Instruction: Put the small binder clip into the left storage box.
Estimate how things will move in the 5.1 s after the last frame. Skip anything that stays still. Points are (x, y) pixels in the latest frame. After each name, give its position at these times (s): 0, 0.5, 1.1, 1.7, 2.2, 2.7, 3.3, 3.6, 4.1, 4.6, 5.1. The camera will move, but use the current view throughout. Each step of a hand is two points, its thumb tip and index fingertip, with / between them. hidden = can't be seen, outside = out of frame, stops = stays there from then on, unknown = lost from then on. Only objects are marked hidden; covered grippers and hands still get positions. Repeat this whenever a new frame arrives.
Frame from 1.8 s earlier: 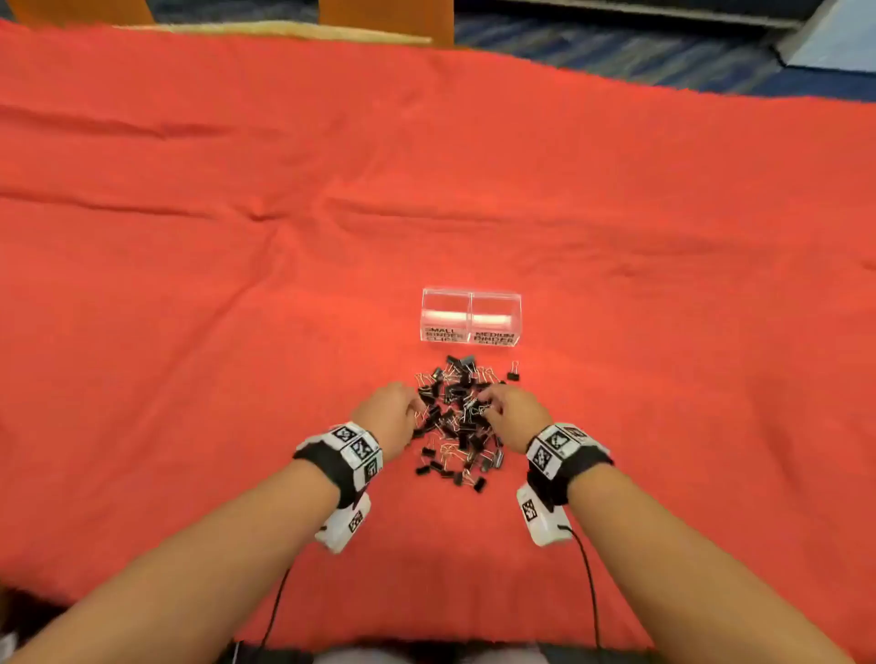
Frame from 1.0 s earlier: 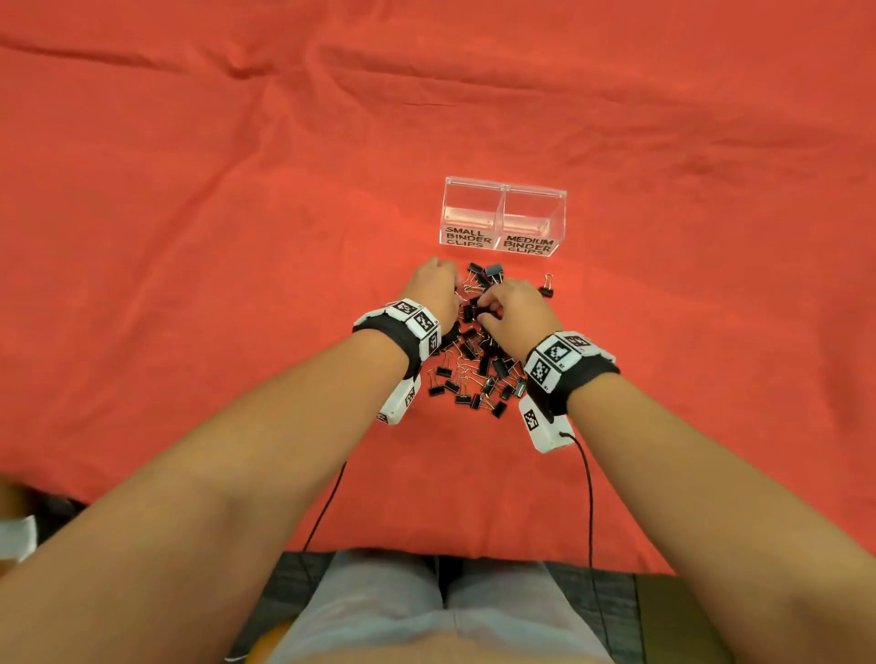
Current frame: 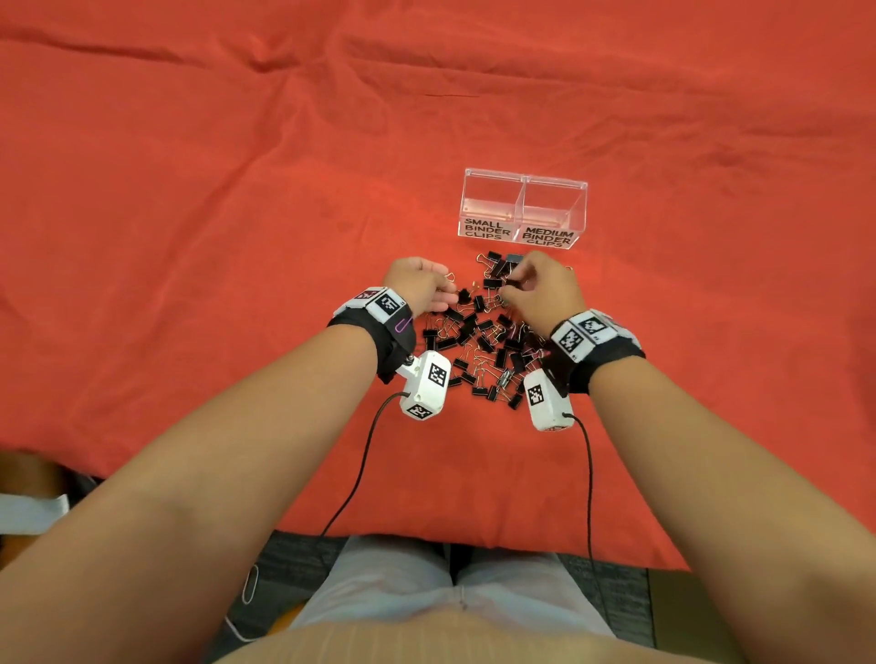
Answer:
small black binder clip: (509, 283) (491, 291) (505, 205) (495, 216) (495, 216) (495, 216) (495, 216) (495, 216) (495, 216) (495, 216) hidden
small black binder clip: (464, 296) (467, 292) (451, 266) (475, 194) (485, 205) (485, 205) (485, 205) (485, 205) (485, 205) hidden hidden
small black binder clip: hidden hidden hidden hidden hidden (462, 293) (480, 304) (483, 300) (468, 259) (485, 188) hidden
small black binder clip: hidden hidden hidden hidden hidden hidden hidden hidden (491, 316) (588, 259) (506, 188)
left hand: (441, 280)/(447, 274) (477, 295)/(464, 289) (456, 265)/(450, 272) (480, 200)/(480, 195) (469, 275)/(478, 271) (463, 300)/(461, 285) (482, 304)/(479, 289) (482, 306)/(482, 291) (476, 259)/(476, 244) (494, 190)/(491, 185) (465, 276)/(476, 272)
right hand: (507, 288)/(515, 282) (487, 296)/(486, 285) (500, 210)/(507, 209) (534, 222)/(517, 219) (527, 298)/(524, 294) (506, 305)/(506, 295) (551, 272)/(541, 278) (497, 306)/(502, 307) (488, 316)/(497, 310) (581, 265)/(590, 262) (503, 195)/(507, 186)

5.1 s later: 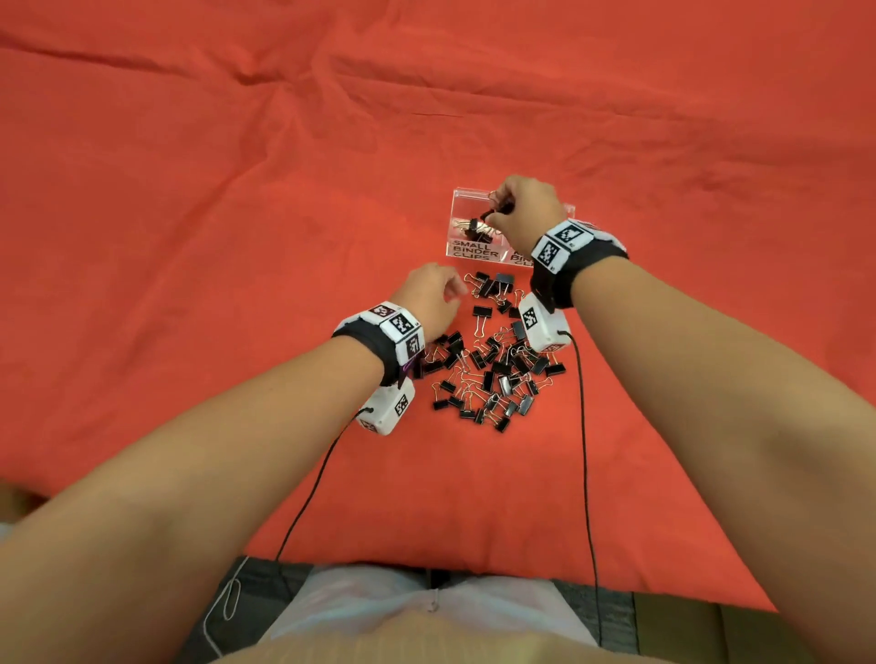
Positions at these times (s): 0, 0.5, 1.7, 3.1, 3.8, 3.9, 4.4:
small black binder clip: hidden hidden (494, 318) (526, 226) hidden hidden hidden
small black binder clip: hidden hidden (486, 297) (452, 286) (494, 229) (494, 229) hidden
left hand: (454, 298)/(465, 294) (489, 301)/(497, 268) (475, 305)/(486, 289) (462, 285)/(447, 293) (485, 216)/(491, 211) (478, 220)/(491, 217) (412, 337)/(428, 315)
right hand: (492, 218)/(496, 209) (515, 289)/(503, 275) (502, 319)/(500, 315) (517, 234)/(524, 233) (475, 342)/(457, 334) (480, 343)/(461, 329) (454, 346)/(448, 324)

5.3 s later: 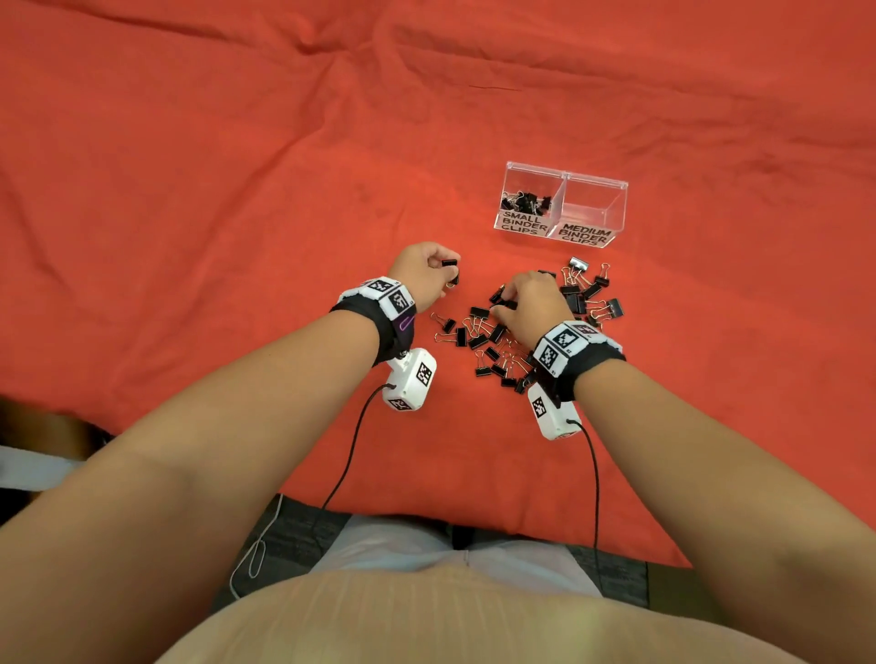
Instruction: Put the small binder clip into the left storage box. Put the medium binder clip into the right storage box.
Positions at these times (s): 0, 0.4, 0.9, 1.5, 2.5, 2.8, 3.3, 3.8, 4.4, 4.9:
small black binder clip: (450, 271) (435, 293) (445, 289) (458, 283) hidden hidden hidden hidden hidden hidden
small black binder clip: (505, 303) (534, 268) hidden hidden hidden hidden hidden hidden hidden hidden
small black binder clip: hidden hidden hidden hidden hidden (482, 370) (482, 370) (485, 367) (493, 358) (517, 188)
small black binder clip: hidden hidden hidden hidden hidden (499, 371) (500, 370) (538, 300) hidden hidden
left hand: (453, 267)/(457, 258) (438, 279)/(447, 280) (451, 328)/(455, 311) (465, 291)/(460, 284) (485, 193)/(506, 189) (480, 338)/(484, 333) (482, 338)/(484, 330) (474, 356)/(481, 359) (493, 355)/(491, 344) (521, 187)/(516, 196)
right hand: (494, 306)/(507, 300) (525, 272)/(543, 268) (498, 293)/(501, 302) (498, 345)/(497, 335) (495, 346)/(497, 344) (518, 324)/(510, 322) (494, 377)/(502, 359) (541, 292)/(540, 300) (539, 192)/(541, 178) (505, 384)/(498, 369)

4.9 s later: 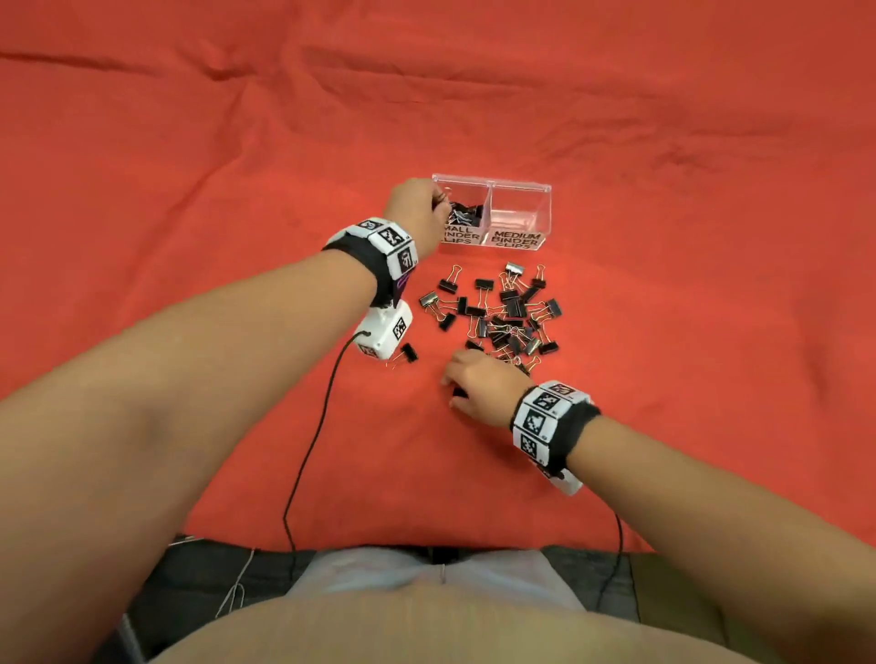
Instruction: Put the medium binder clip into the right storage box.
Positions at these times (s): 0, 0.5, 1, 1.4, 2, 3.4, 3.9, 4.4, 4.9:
small black binder clip: hidden hidden hidden hidden hidden (517, 377) (529, 365) (488, 197) hidden
small black binder clip: hidden hidden hidden hidden hidden hidden (487, 371) (428, 300) (454, 205)
left hand: (443, 200)/(441, 209) (462, 241)/(461, 219) (466, 374)/(473, 355) (447, 358)/(453, 348) (448, 337)/(449, 340) (467, 371)/(464, 367) (476, 368)/(463, 367) (432, 284)/(428, 285) (451, 192)/(454, 193)
right hand: (453, 398)/(446, 382) (470, 369)/(464, 364) (495, 384)/(488, 379) (508, 365)/(500, 362) (473, 371)/(472, 373) (493, 392)/(506, 387) (505, 382)/(518, 377) (488, 204)/(476, 197) (519, 268)/(505, 269)

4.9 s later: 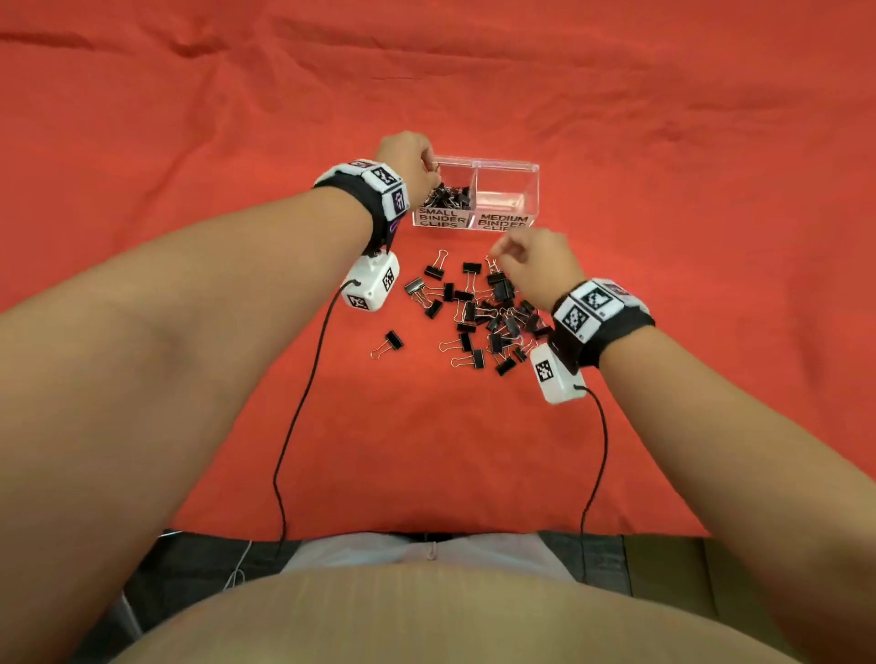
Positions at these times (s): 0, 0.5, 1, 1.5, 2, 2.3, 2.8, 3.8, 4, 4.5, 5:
left hand: (434, 173)/(438, 175) (471, 284)/(474, 279) (448, 347)/(446, 300) (479, 320)/(476, 304) (453, 315)/(459, 304) (435, 277)/(448, 268) (413, 191)/(435, 170) (434, 319)/(436, 308) (456, 336)/(453, 316) (491, 343)/(480, 320) (472, 327)/(466, 319)
right hand: (507, 252)/(492, 254) (504, 357)/(498, 354) (513, 315)/(509, 291) (492, 315)/(484, 306) (492, 315)/(480, 301) (479, 320)/(481, 312) (481, 204)/(481, 204) (537, 320)/(531, 314) (518, 332)/(516, 321) (511, 335)/(518, 331) (521, 314)/(521, 297)

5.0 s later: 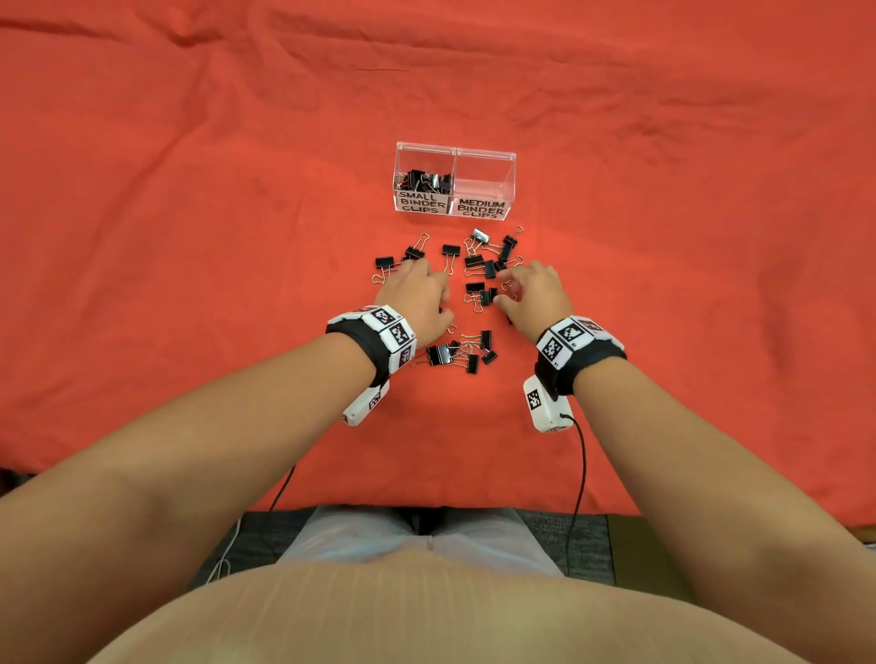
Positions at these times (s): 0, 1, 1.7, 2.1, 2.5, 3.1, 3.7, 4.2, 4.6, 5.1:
small black binder clip: hidden (489, 348) (489, 348) (482, 336) (501, 308) (532, 261) (436, 146) hidden hidden hidden
left hand: (447, 306)/(443, 299) (435, 269)/(449, 274) (448, 349)/(438, 342) (438, 344)/(428, 334) (423, 321)/(418, 319) (449, 337)/(449, 323) (409, 222)/(403, 237) (422, 157)/(425, 163) (418, 232)/(424, 230) (380, 332)/(376, 318)
right hand: (497, 296)/(498, 280) (518, 316)/(520, 317) (487, 321)/(503, 326) (482, 338)/(497, 337) (485, 327)/(498, 334) (524, 240)/(533, 264) (440, 165)/(430, 149) (467, 249)/(453, 251) (454, 313)/(448, 304) (419, 365)/(416, 352)

